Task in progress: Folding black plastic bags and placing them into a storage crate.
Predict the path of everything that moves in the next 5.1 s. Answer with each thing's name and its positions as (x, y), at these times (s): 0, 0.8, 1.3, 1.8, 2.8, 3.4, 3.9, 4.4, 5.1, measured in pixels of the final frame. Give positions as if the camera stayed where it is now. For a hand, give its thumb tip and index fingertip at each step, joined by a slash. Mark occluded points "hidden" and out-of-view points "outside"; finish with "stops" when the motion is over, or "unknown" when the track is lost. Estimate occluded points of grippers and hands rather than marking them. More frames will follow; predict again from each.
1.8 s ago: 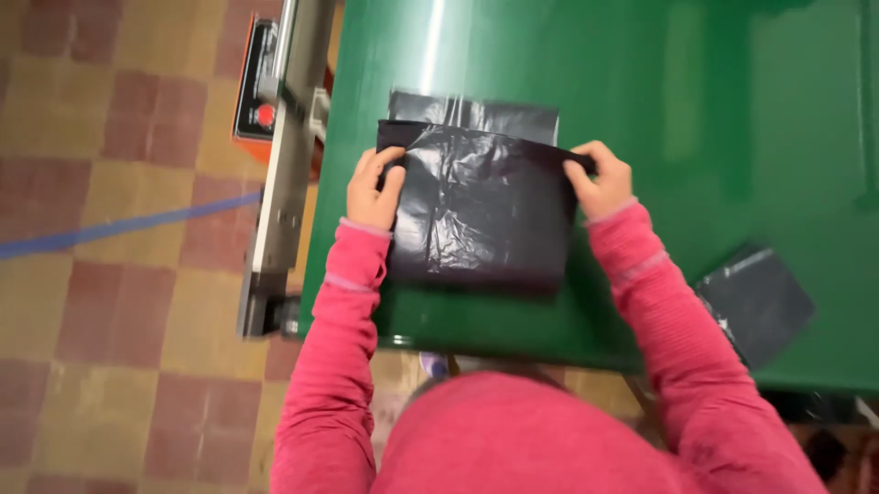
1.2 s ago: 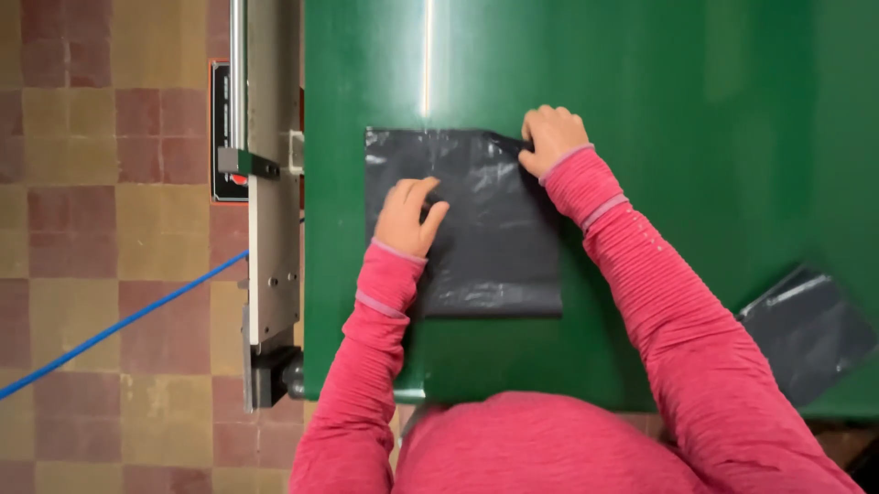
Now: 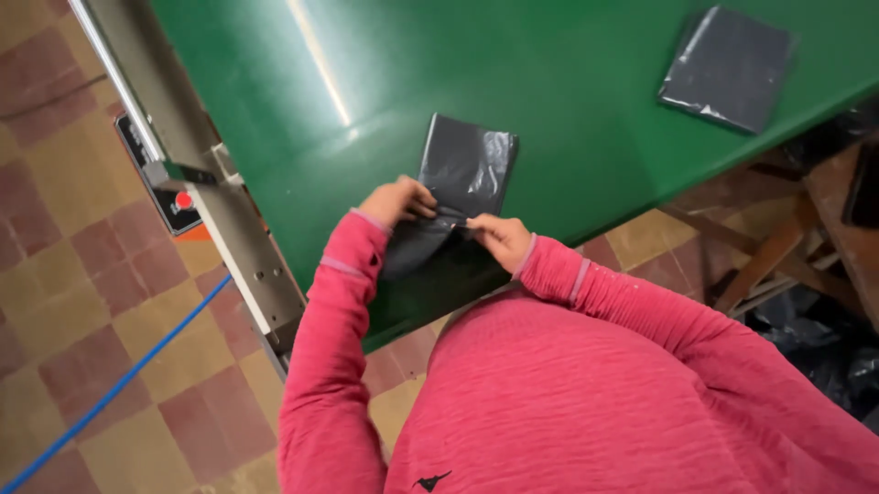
black plastic bag: (453, 192) (687, 131) (713, 87) (750, 150) outside hidden hidden hidden hidden
folded black plastic bag: (725, 69) (725, 69) (733, 117) (740, 164) hidden hidden hidden hidden hidden
black plastic bag: hidden hidden hidden hidden hidden outside outside (635, 180) (613, 196)
left hand: (412, 183)/(429, 200) (663, 123)/(643, 119) (688, 80)/(663, 84) (725, 129)/(719, 107) (758, 259)/(760, 237) (704, 299)/(711, 258) (671, 295)/(671, 244) (663, 314)/(658, 304) (576, 184)/(553, 171)
right hand: (482, 232)/(468, 226) (714, 140)/(743, 119) (744, 91)/(784, 65) (782, 142)/(841, 77) outside (720, 255)/(751, 199) (736, 266)/(747, 211) (875, 225)/(861, 211) (644, 100)/(643, 72)

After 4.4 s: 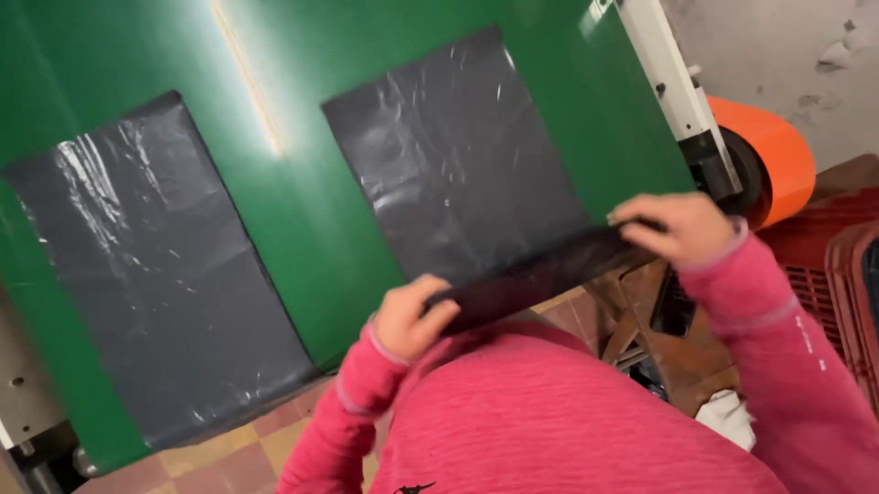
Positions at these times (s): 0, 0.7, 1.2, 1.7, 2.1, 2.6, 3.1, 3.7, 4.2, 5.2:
black plastic bag: (464, 185) (464, 208) (477, 218) (491, 194) (486, 199) (505, 209) (490, 226) (594, 188) stops
black plastic bag: (162, 274) (162, 274) (162, 274) (162, 274) (162, 274) (162, 274) (162, 274) (246, 276) (196, 178) (173, 165)
left hand: (451, 305)/(449, 295) (397, 176)/(373, 159) (358, 227)/(407, 202) (451, 225)/(443, 202) (489, 243)/(455, 191) (489, 238)/(479, 242) (448, 226)/(426, 228) (236, 375)/(242, 373) (66, 212)/(111, 208) (55, 159)/(143, 149)
right hand: (629, 234)/(619, 220) (475, 112)/(474, 85) (564, 214)/(559, 212) (560, 214)/(553, 203) (533, 183)/(555, 135) (499, 273)/(489, 257) (530, 266)/(527, 254) (378, 360)/(338, 357) (313, 170)/(304, 158) (247, 145)/(227, 129)

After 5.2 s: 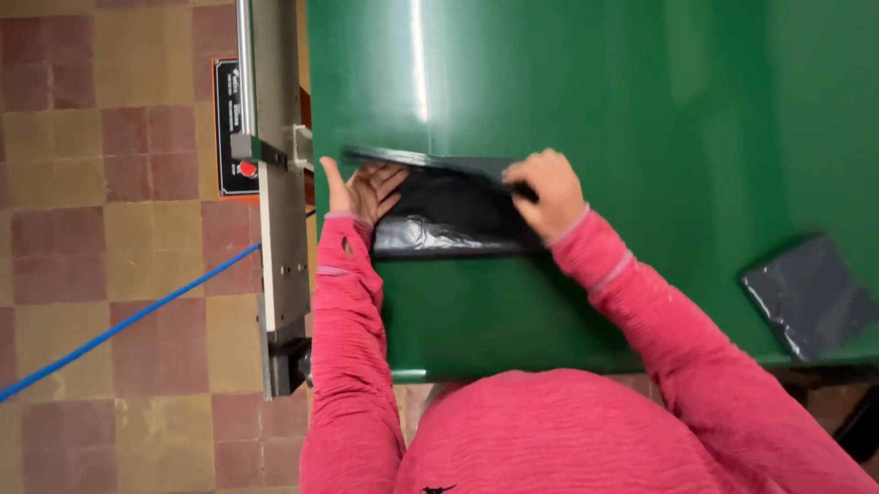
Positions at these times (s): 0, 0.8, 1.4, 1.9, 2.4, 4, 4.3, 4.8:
black plastic bag: (812, 296) (812, 296) (812, 296) (790, 300) (769, 303) hidden hidden hidden
black plastic bag: (450, 203) (499, 270) (536, 259) outside outside hidden hidden hidden
left hand: (322, 155)/(381, 151) (467, 296)/(467, 288) (505, 226)/(482, 221) (839, 317)/(811, 308) (799, 295)/(794, 266) (865, 419)/outside (806, 422)/(830, 396) (722, 417)/(750, 383)
right hand: (516, 195)/(512, 180) (478, 306)/(464, 293) (538, 259)/(530, 251) (852, 350)/outside (866, 362)/outside unknown

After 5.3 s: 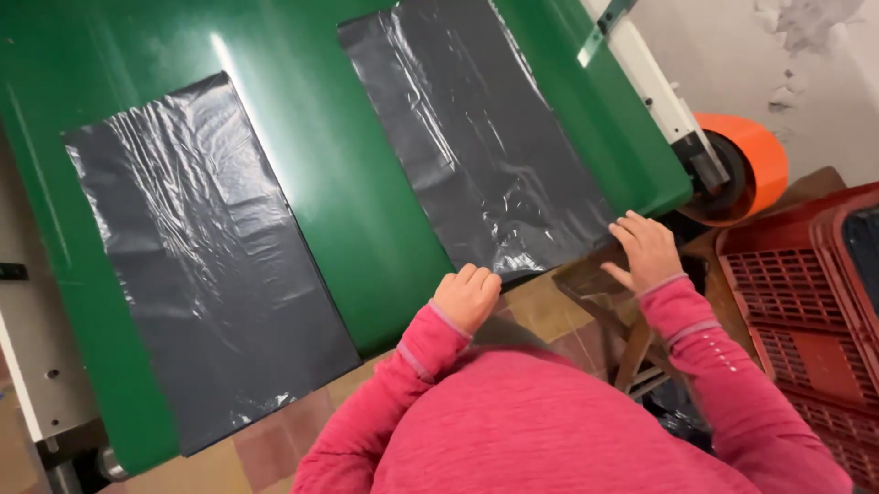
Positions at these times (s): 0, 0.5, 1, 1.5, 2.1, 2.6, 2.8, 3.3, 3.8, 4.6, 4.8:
black plastic bag: (474, 137) (483, 171) (521, 156) (490, 127) (489, 138) (512, 146) (520, 145) (506, 189) (540, 171) stops
black plastic bag: (209, 261) (209, 261) (209, 261) (209, 261) (209, 261) (209, 261) (209, 261) (209, 261) (209, 261) (223, 219) (228, 202)
left hand: (494, 293)/(491, 285) (504, 324)/(500, 274) (474, 221)/(473, 210) (393, 82)/(381, 79) (357, 142)/(402, 136) (466, 216)/(455, 177) (461, 222)/(457, 219) (482, 169)/(466, 176) (425, 310)/(389, 274) (138, 262)/(133, 259) (100, 157)/(95, 156)
right hand: (604, 263)/(608, 227) (606, 238)/(598, 224) (634, 160)/(642, 146) (511, 51)/(513, 19) (558, 131)/(551, 123) (569, 176)/(565, 164) (522, 213)/(511, 183) (536, 206)/(522, 200) (444, 314)/(435, 285) (333, 196)/(328, 192) (262, 111)/(261, 106)

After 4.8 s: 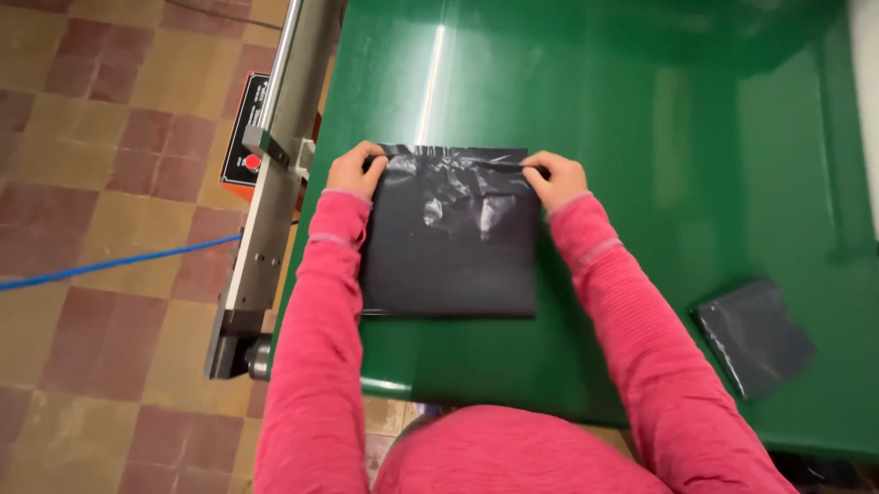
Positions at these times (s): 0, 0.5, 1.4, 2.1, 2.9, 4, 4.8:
black plastic bag: (754, 338) (754, 338) (754, 338) (754, 338) (754, 338) outside hidden
black plastic bag: (449, 231) (453, 231) (462, 264) (474, 292) (701, 350) outside hidden
left hand: (385, 160)/(380, 156) (420, 175)/(413, 163) (393, 303)/(392, 294) (460, 277)/(435, 271) (698, 340)/(694, 327) outside (710, 488)/(731, 458)
right hand: (527, 172)/(527, 166) (498, 167)/(503, 155) (460, 332)/(451, 299) (487, 322)/(488, 306) (705, 373)/(756, 369) outside outside

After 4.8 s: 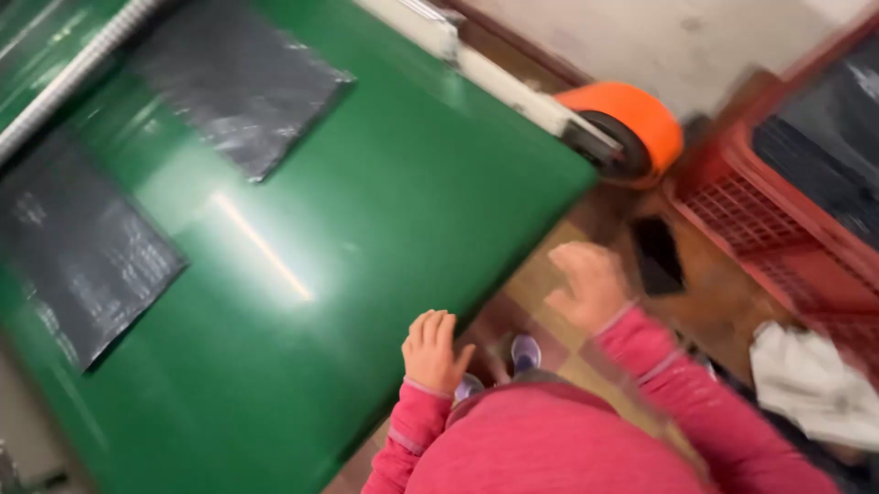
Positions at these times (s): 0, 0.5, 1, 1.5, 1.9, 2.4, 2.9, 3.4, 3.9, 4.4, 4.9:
black plastic bag: (240, 85) (240, 85) (361, 272) (354, 264) (340, 260) (350, 281) (363, 295) (371, 297) (419, 296) stops
black plastic bag: (80, 250) (80, 250) (80, 250) (80, 250) (80, 250) (80, 250) (80, 250) (80, 250) outside outside (185, 398)
left hand: (472, 339)/(453, 308) (452, 377)/(417, 330) (394, 411)/(390, 402) (242, 285)/(243, 289) (330, 274)/(308, 253) (284, 336)/(299, 311) (373, 366)/(370, 365) (332, 303)/(321, 309) outside outside (102, 431)/(88, 425)
right hand: (565, 285)/(567, 249) (483, 345)/(453, 288) (542, 296)/(519, 283) (322, 179)/(316, 164) (318, 189)/(307, 181) (419, 260)/(406, 261) (385, 354)/(361, 345) (414, 295)/(402, 286) outside (343, 490)/outside (224, 315)/(217, 302)

